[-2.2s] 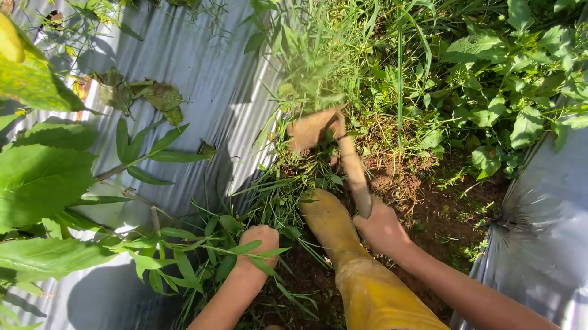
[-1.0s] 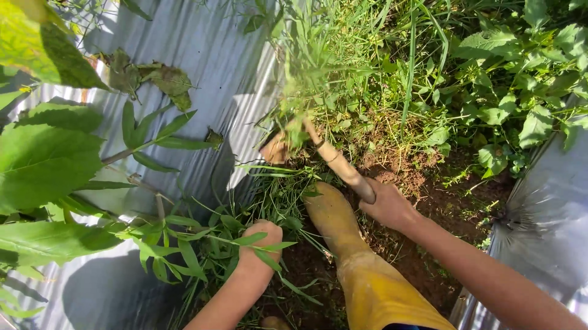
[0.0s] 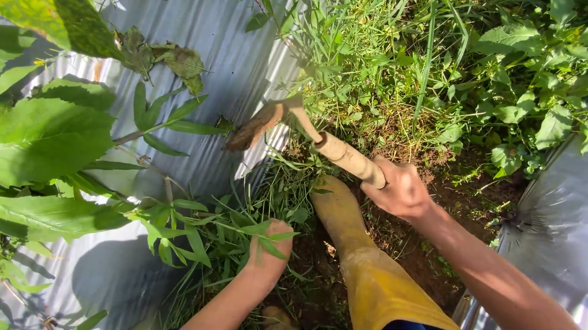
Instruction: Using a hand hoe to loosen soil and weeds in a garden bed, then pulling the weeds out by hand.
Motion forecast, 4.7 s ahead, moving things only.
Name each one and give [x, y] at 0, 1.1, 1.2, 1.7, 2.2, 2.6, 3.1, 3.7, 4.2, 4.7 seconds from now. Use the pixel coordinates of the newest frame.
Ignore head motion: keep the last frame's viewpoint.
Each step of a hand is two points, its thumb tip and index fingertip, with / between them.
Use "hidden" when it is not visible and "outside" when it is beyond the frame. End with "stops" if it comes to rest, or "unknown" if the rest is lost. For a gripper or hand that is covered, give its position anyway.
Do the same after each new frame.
wooden-handled hand hoe: [323, 144] [327, 158] [328, 158] [320, 148] [301, 178] [312, 165] [385, 120] [372, 126] [369, 118] [365, 111]
bunch of loose grassy weeds: [280, 197] [277, 211] [279, 211] [283, 218] [290, 247] [278, 248] [261, 238] [264, 209] [264, 177] [284, 177]
left hand: [271, 232]/[274, 247] [261, 237]/[256, 210] [267, 236]/[258, 211] [286, 218]/[282, 223] [319, 254]/[315, 257] [291, 261]/[298, 260] [277, 237]/[268, 247] [267, 219]/[263, 245] [267, 204]/[272, 205] [289, 176]/[272, 156]
right hand: [365, 181]/[366, 175] [369, 204]/[372, 184] [368, 206]/[370, 184] [365, 198]/[366, 183] [359, 185]/[362, 189] [367, 198]/[365, 197] [371, 190]/[377, 194] [373, 192]/[379, 190] [396, 177]/[391, 182] [378, 126]/[357, 98]

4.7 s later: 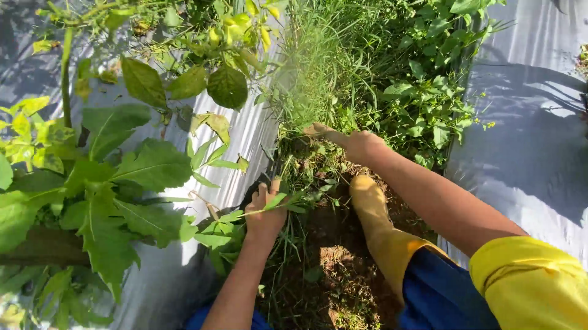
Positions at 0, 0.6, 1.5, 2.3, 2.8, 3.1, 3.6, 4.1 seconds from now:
wooden-handled hand hoe: [334, 137] [336, 142] [351, 117] [388, 104] [366, 112] [335, 183] [348, 123] [322, 193]
bunch of loose grassy weeds: [285, 200] [293, 203] [273, 238] [275, 243] [276, 241] [278, 237] [280, 232] [277, 240]
left hand: [290, 198]/[273, 186] [313, 199]/[301, 178] [299, 224]/[299, 219] [306, 239]/[303, 231] [306, 236]/[304, 227] [308, 231]/[307, 221] [308, 220]/[311, 215] [309, 220]/[319, 204]
right hand: [346, 144]/[327, 131] [351, 174]/[353, 175] [363, 156]/[366, 162] [376, 156]/[383, 164] [376, 159]/[379, 163] [369, 211]/[371, 212] [357, 169]/[359, 173] [361, 213]/[358, 212]

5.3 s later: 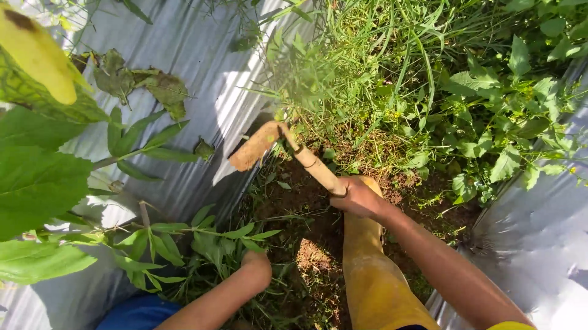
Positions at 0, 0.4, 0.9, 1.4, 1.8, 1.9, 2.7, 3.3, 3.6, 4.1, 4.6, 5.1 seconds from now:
wooden-handled hand hoe: [304, 157] [288, 180] [320, 153] [332, 156] [329, 155] [332, 154] [349, 133] [379, 100] [339, 169] [397, 151] [354, 168] [340, 158]
bunch of loose grassy weeds: [239, 257] [238, 259] [258, 287] [258, 287] [258, 287] [258, 287] [258, 287] [258, 287] [258, 287] [252, 275] [220, 311] [217, 319]
left hand: [266, 259]/[269, 258] [262, 271]/[263, 268] [288, 250]/[292, 228] [263, 269]/[280, 246] [273, 234]/[257, 232] [263, 199]/[263, 202] [264, 211]/[264, 217] [303, 237]/[307, 228] [292, 245]/[310, 237] [264, 261]/[265, 237] [209, 304]/[210, 300] [221, 307]/[220, 290]
right hand: [329, 200]/[338, 199] [332, 195]/[336, 192] [367, 178]/[374, 173] [363, 198]/[363, 186] [368, 192]/[359, 191] [360, 196]/[360, 195] [365, 187]/[377, 188] [371, 176]/[375, 175] [364, 216]/[376, 220] [379, 206]/[384, 211] [371, 228]/[374, 210] [345, 228]/[350, 232]

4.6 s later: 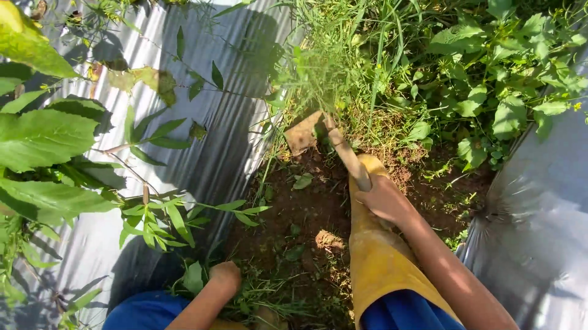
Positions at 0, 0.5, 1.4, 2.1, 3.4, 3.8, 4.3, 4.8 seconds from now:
wooden-handled hand hoe: [336, 138] [320, 129] [513, 168] [432, 183] [428, 160] [428, 151] [415, 168] [431, 198]
leafy weed with yellow flowers: [492, 87] [492, 87] [492, 87] [492, 87] [492, 87] [492, 87] [492, 87] [477, 50]
left hand: [229, 283]/[231, 281] [237, 284]/[238, 270] [258, 263]/[273, 234] [273, 245]/[280, 225] [386, 189]/[394, 162] [437, 142]/[419, 136] [477, 129]/[495, 145] [476, 79]/[508, 98]
right hand: [357, 194]/[364, 179] [333, 196]/[340, 202] [467, 219]/[473, 221] [423, 223]/[427, 222] [423, 205]/[430, 209] [426, 203]/[438, 207] [416, 200]/[427, 196] [396, 228]/[405, 227]

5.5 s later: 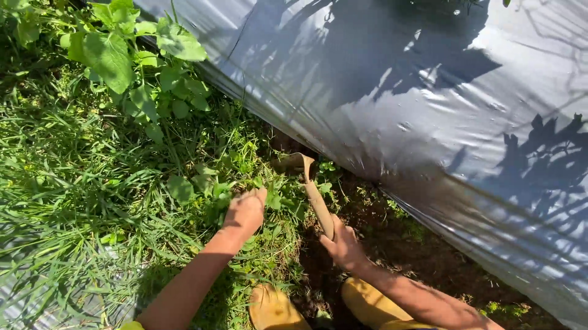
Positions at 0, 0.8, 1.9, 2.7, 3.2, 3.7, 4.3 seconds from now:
wooden-handled hand hoe: [311, 190] [326, 170] [302, 182] [320, 218] [319, 209] [332, 196] [341, 206]
leafy weed with yellow flowers: [216, 188] [200, 199] [199, 201] [196, 201] stops
left hand: [263, 200]/[269, 201] [243, 224]/[240, 223] [240, 227]/[239, 222] [235, 230]/[231, 224] [241, 230]/[236, 221] [240, 231]/[235, 222] [233, 235]/[230, 226]
right hand: [317, 238]/[328, 218] [327, 228]/[332, 216] [316, 237]/[322, 220] [341, 246]/[348, 242] [340, 253]/[345, 235] [343, 252]/[354, 229] [364, 257]/[365, 236]

